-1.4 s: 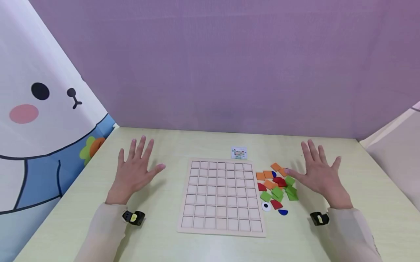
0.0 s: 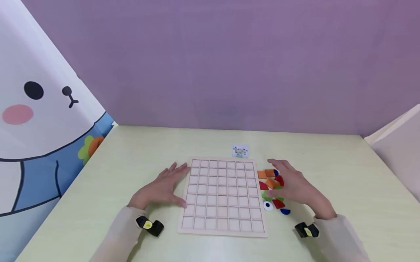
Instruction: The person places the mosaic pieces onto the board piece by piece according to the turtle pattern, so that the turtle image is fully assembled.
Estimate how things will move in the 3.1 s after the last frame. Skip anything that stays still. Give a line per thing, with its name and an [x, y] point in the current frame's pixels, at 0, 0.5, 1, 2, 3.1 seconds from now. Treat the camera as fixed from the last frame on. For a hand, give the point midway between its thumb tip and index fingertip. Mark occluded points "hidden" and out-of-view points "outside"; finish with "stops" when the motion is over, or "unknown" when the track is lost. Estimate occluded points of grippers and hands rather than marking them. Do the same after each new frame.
white round eye piece: [268, 206] [268, 206] [268, 206] [271, 209] [259, 196]
right hand: [265, 177] [263, 197] [263, 209] [268, 212] [258, 196]

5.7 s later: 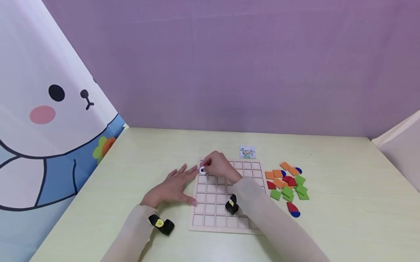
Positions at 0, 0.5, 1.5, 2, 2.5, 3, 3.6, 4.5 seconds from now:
right hand: [200, 169] [200, 169] [203, 169] [218, 172] [247, 173] [271, 178] [284, 190] [281, 195]

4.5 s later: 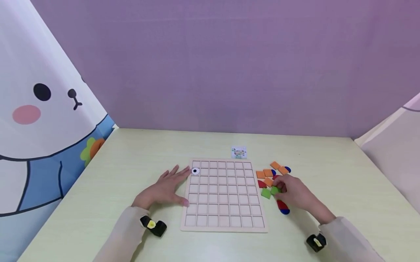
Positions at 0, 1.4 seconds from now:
green square tile: [275, 191] [266, 185]
right hand: [272, 193] [263, 185]

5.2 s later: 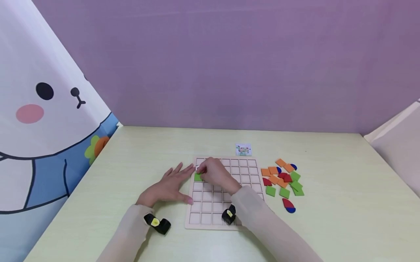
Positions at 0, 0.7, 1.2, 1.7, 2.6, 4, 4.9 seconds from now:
right hand: [197, 176] [201, 176] [217, 178] [237, 178] [265, 186] [271, 187] [266, 185]

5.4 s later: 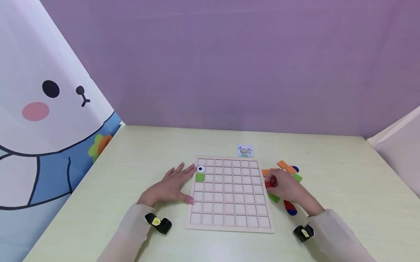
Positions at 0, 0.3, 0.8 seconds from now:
red quarter-circle tile: [268, 184] [268, 185] [255, 178]
right hand: [266, 187] [266, 187] [254, 179]

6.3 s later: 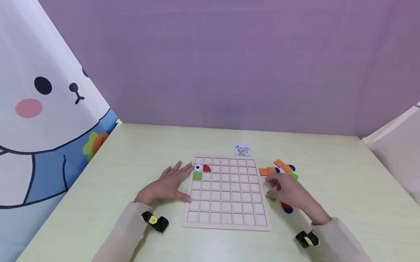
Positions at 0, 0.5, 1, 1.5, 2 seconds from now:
right hand: [264, 189] [268, 197] [268, 200] [268, 199] [265, 193]

